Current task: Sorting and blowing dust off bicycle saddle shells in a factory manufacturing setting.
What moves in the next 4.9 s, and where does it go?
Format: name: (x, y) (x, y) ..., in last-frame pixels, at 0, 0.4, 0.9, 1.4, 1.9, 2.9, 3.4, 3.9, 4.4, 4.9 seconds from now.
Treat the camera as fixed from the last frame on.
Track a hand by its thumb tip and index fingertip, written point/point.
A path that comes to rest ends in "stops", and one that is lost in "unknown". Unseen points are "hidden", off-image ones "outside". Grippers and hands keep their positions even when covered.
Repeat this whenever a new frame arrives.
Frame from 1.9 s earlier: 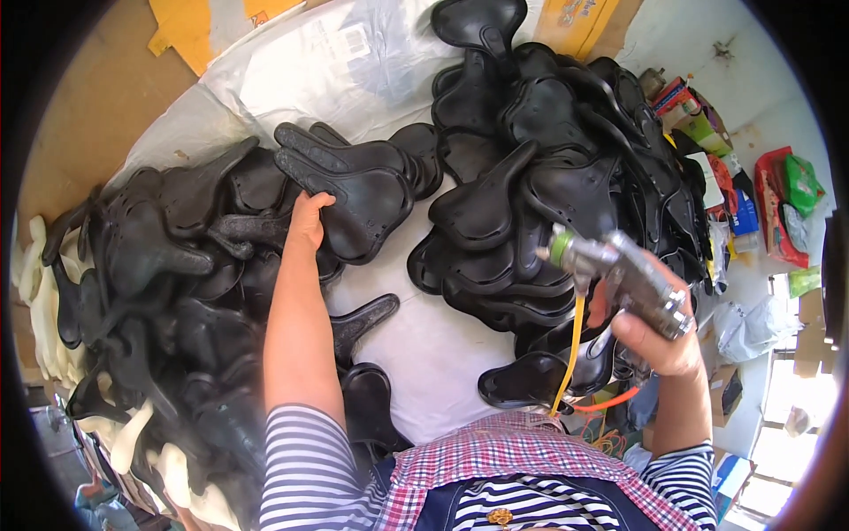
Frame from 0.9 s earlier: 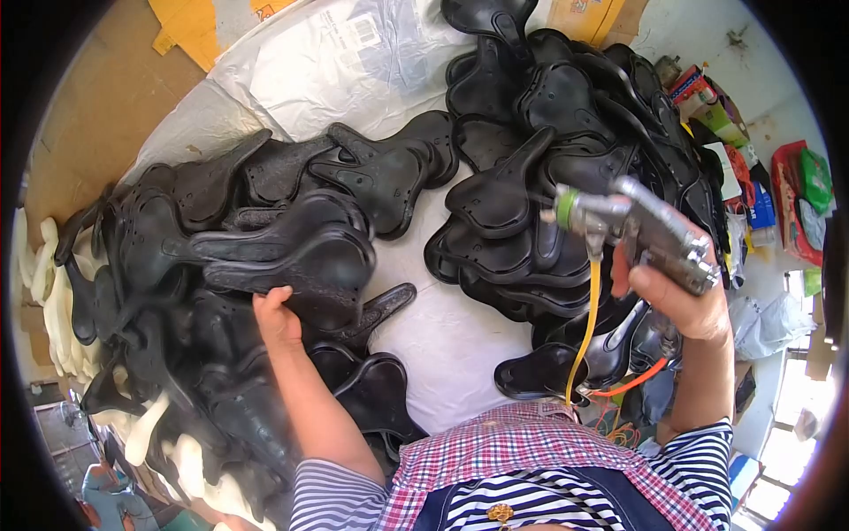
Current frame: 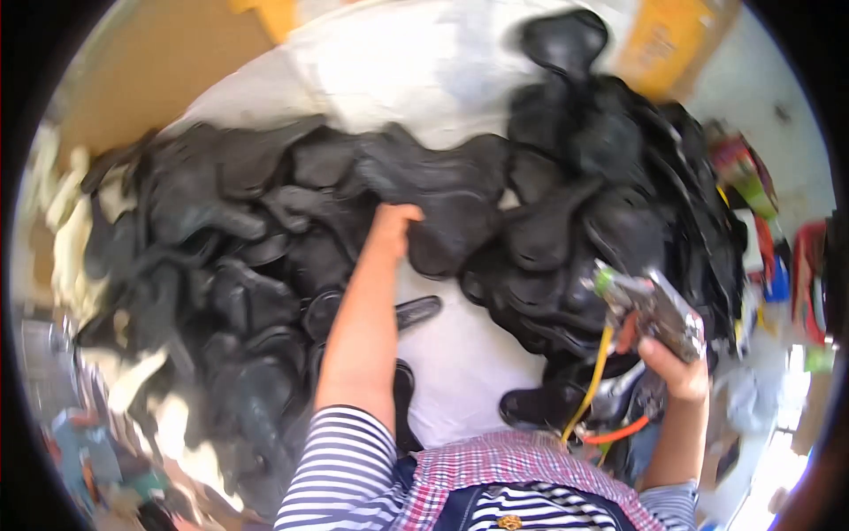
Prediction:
metal spray gun with green nozzle: (650, 308) (625, 315) (646, 311) (683, 266) (668, 245) (671, 345) (556, 326) (629, 437) (630, 468) (660, 450)
black saddle shell: (440, 212) (148, 116) hidden hidden hidden hidden hidden hidden hidden hidden
black saddle shell: hidden (453, 178) (453, 178) (463, 184) (452, 198) hidden hidden hidden hidden hidden
black saddle shell: (544, 228) (544, 228) (544, 228) (544, 228) (544, 228) (544, 228) (496, 269) (398, 308) (413, 336) (279, 293)
black saddle shell: hidden hidden hidden hidden hidden hidden (525, 327) (469, 434) stops
left hand: (418, 218)/(423, 198) (131, 149)/(132, 151) (423, 212)/(415, 210) (434, 186)/(426, 181) (423, 210)/(421, 199) (488, 206)/(466, 199) (446, 253)/(440, 247) (340, 305)/(352, 285) (380, 338)/(370, 321) (265, 316)/(254, 303)
right hand: (643, 347)/(638, 284) (617, 351)/(612, 297) (636, 342)/(637, 285) (674, 302)/(672, 249) (661, 278)/(657, 245) (648, 357)/(664, 325) (540, 345)/(547, 312) (614, 470)/(616, 403) (610, 498)/(617, 444) (633, 481)/(645, 435)

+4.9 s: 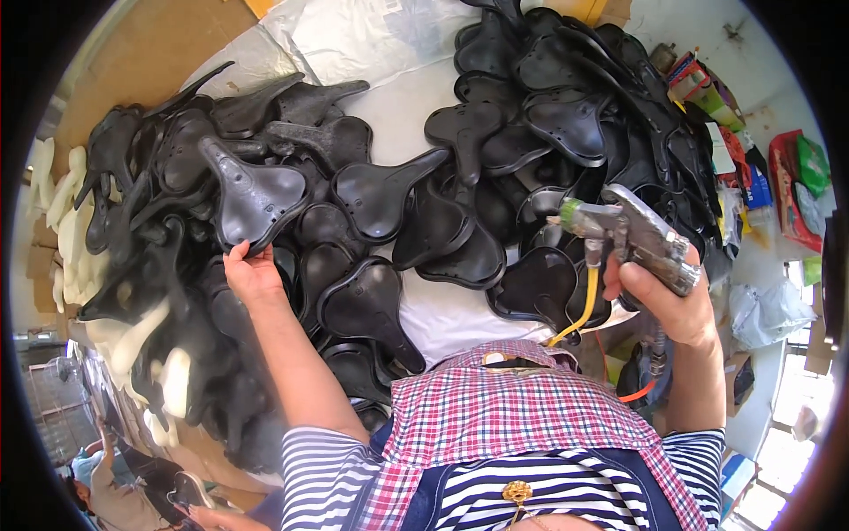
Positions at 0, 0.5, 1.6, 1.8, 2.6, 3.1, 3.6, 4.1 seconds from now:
metal spray gun with green nozzle: (634, 235) (632, 248) (616, 267) (607, 253) (605, 304) (635, 281) (608, 305) (618, 275)
black saddle shell: (378, 196) (378, 178) hidden hidden hidden hidden hidden hidden
black saddle shell: (431, 228) (431, 228) (380, 190) (364, 197) hidden hidden hidden hidden
black saddle shell: (471, 259) (471, 259) (471, 259) (471, 259) (420, 213) (247, 143) hidden hidden
black saddle shell: hidden hidden (493, 253) (493, 253) (493, 253) (493, 253) (420, 227) (308, 157)
left hand: (245, 239)/(235, 233) (329, 171)/(329, 174) (330, 194)/(326, 197) (314, 196)/(301, 196) (394, 222)/(396, 211) (271, 185)/(279, 169) (387, 229)/(389, 216) (288, 197)/(288, 184)
right hand: (621, 275)/(612, 227) (616, 286)/(608, 233) (605, 311)/(592, 252) (600, 292)/(589, 240) (598, 346)/(592, 281) (629, 329)/(622, 254) (603, 346)/(596, 282) (615, 323)/(603, 251)

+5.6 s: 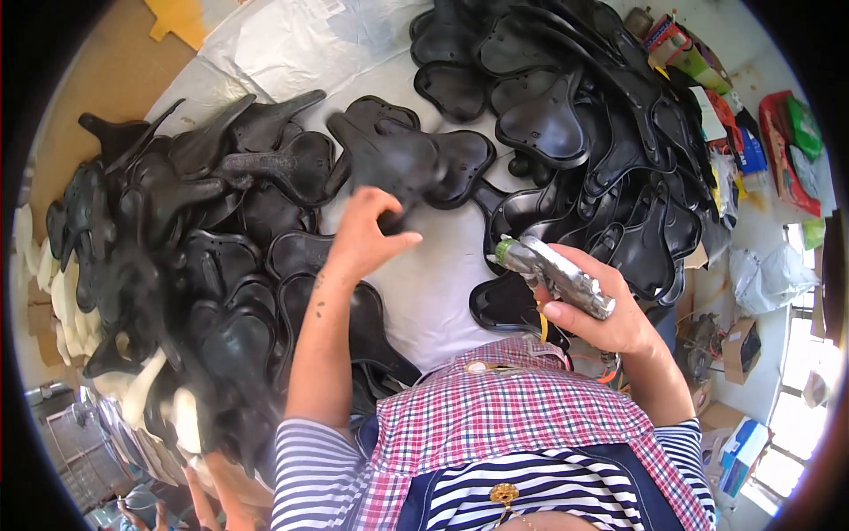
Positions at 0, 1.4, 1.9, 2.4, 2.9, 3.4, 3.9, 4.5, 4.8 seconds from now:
metal spray gun with green nozzle: (557, 275) (628, 239) (623, 223) (610, 230) (632, 218) (663, 218) (646, 227) (562, 207) (617, 157)
black saddle shell: (394, 162) (439, 241) (243, 165) hidden hidden hidden hidden hidden hidden
black saddle shell: hidden (450, 203) (450, 203) (402, 140) (332, 127) (167, 148) hidden hidden hidden
black saddle shell: (460, 165) (460, 165) (460, 165) (460, 165) (460, 165) (460, 165) (420, 137) (277, 171) (250, 138)
left hand: (399, 221)/(380, 200) (409, 234)/(400, 229) (266, 215)/(260, 200) (392, 162)/(388, 172) (311, 151)/(304, 145) (234, 176)/(250, 160) (396, 157)/(392, 149) (254, 190)/(245, 182) (218, 157)/(212, 151)
right hand: (549, 314)/(544, 252) (621, 288)/(610, 218) (613, 264)/(604, 201) (605, 270)/(598, 205) (633, 280)/(618, 190) (662, 278)/(644, 190) (648, 271)/(636, 198) (563, 248)/(547, 185) (608, 195)/(595, 158)

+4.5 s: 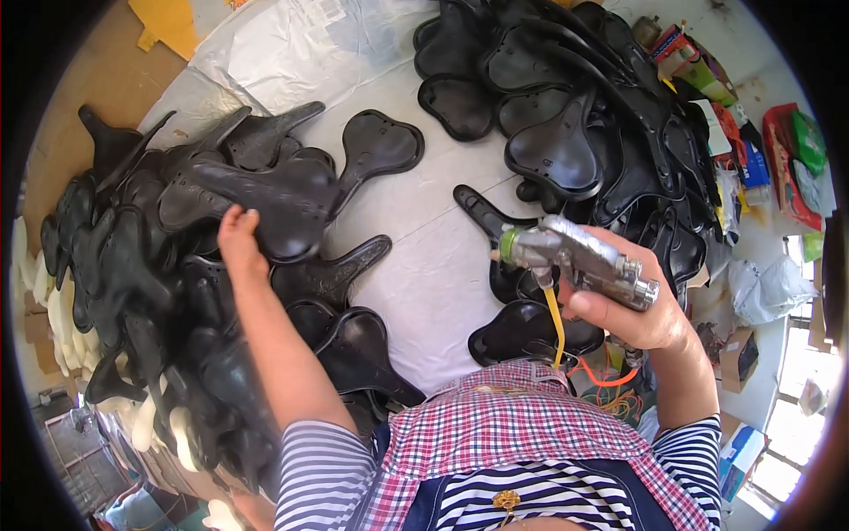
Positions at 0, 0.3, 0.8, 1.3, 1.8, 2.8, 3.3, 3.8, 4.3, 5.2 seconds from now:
metal spray gun with green nozzle: (581, 259) (638, 205) (625, 221) (656, 251) (660, 349) (509, 177) (652, 197) (638, 202) (598, 225) (618, 195)
black saddle shell: (281, 202) (252, 161) hidden hidden hidden hidden hidden hidden hidden hidden
black saddle shell: (378, 146) (378, 146) (403, 130) hidden hidden hidden hidden hidden hidden hidden
black saddle shell: hidden hidden hidden hidden hidden (459, 200) (483, 224) (362, 198) (337, 192) hidden
black saddle shell: hidden hidden hidden hidden hidden hidden (393, 108) (393, 108) (393, 108) (367, 103)
left hand: (255, 209)/(246, 200) (217, 174)/(211, 167) (350, 151)/(346, 149) (203, 171)/(214, 165) (486, 242)/(468, 236) (412, 178)/(411, 158) (468, 223)/(445, 186) (315, 218)/(316, 204) (333, 237)/(316, 214) (351, 130)/(352, 132)
right hand: (580, 302)/(567, 234) (626, 246)/(615, 202) (618, 261)/(605, 206) (645, 285)/(642, 244) (651, 359)/(664, 338) (497, 185)/(496, 174) (637, 196)/(632, 200) (627, 234)/(617, 194) (581, 286)/(571, 207) (615, 231)/(603, 170)

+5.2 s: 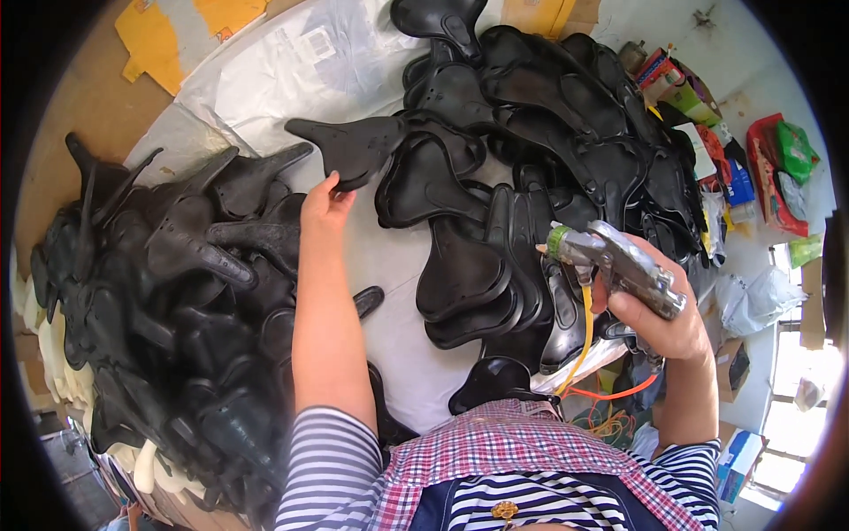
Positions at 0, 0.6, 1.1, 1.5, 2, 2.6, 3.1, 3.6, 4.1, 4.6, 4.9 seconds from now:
metal spray gun with green nozzle: (620, 264) (632, 268) (588, 305) (602, 291) (495, 299) (511, 337) (709, 261) (607, 201) (631, 258) (623, 316) (620, 311)
black saddle shell: (353, 146) (174, 174) hidden hidden hidden hidden hidden hidden hidden hidden hidden
black saddle shell: (419, 183) (419, 183) (343, 186) (327, 224) hidden hidden hidden hidden hidden hidden hidden
black saddle shell: (448, 139) (448, 139) (448, 139) (448, 139) (448, 139) (448, 139) (448, 139) (476, 101) (488, 227) (423, 247) (448, 267)
left hand: (335, 171)/(336, 173) (231, 211)/(229, 205) (325, 213)/(322, 202) (297, 249)/(298, 240) (62, 367)/(61, 345) (156, 449)/(146, 436) (380, 189)/(368, 188) (412, 135)/(402, 141) (395, 295)/(400, 256) (364, 214)/(350, 217) (331, 244)/(332, 240)
right hand: (616, 305)/(605, 234) (623, 321)/(609, 250) (585, 342)/(574, 280) (591, 343)/(579, 267) (501, 321)/(489, 312) (515, 367)/(492, 338) (709, 295)/(695, 243) (610, 228)/(590, 194) (631, 296)/(613, 242) (620, 351)/(610, 294) (620, 349)/(607, 291)

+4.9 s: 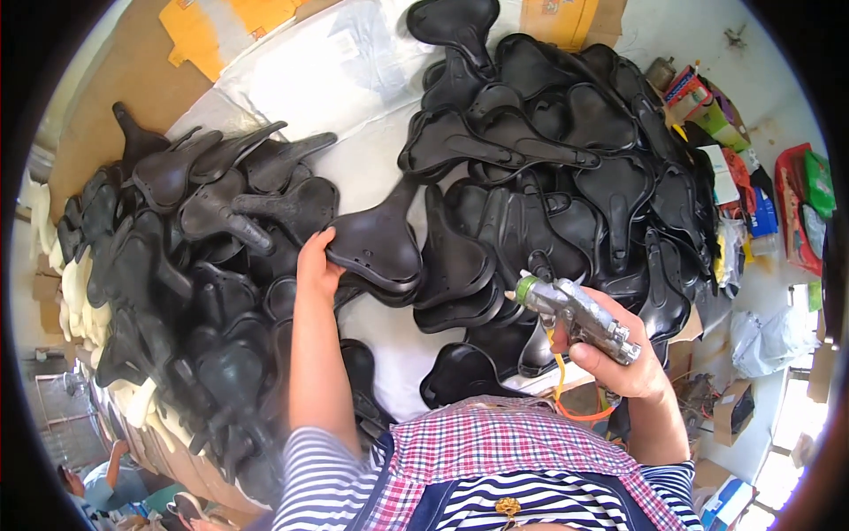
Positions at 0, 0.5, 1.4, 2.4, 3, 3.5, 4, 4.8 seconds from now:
metal spray gun with green nozzle: (580, 316) (589, 338) (623, 320) (610, 336) (633, 354) (618, 365) (609, 348) (613, 268)
black saddle shell: (378, 242) (342, 263) hidden hidden hidden hidden hidden hidden
black saddle shell: (395, 285) (395, 285) (333, 283) hidden hidden hidden hidden hidden
black saddle shell: (454, 262) (454, 262) (454, 262) (441, 246) (221, 181) (154, 187) stops
black saddle shell: (460, 309) (460, 309) (460, 309) (460, 309) (460, 309) (416, 274) (360, 265) hidden
left hand: (335, 231)/(336, 228) (328, 297)/(314, 278) (324, 312)/(319, 298) (399, 267)/(398, 266) (267, 266)/(267, 263) (379, 290)/(377, 289) (339, 278)/(326, 275) (397, 155)/(384, 138)
right hand: (574, 354)/(568, 294) (579, 388)/(568, 313) (611, 361)/(600, 300) (603, 381)/(595, 313) (624, 401)/(617, 325) (612, 402)/(603, 339) (611, 383)/(595, 318) (605, 307)/(598, 253)

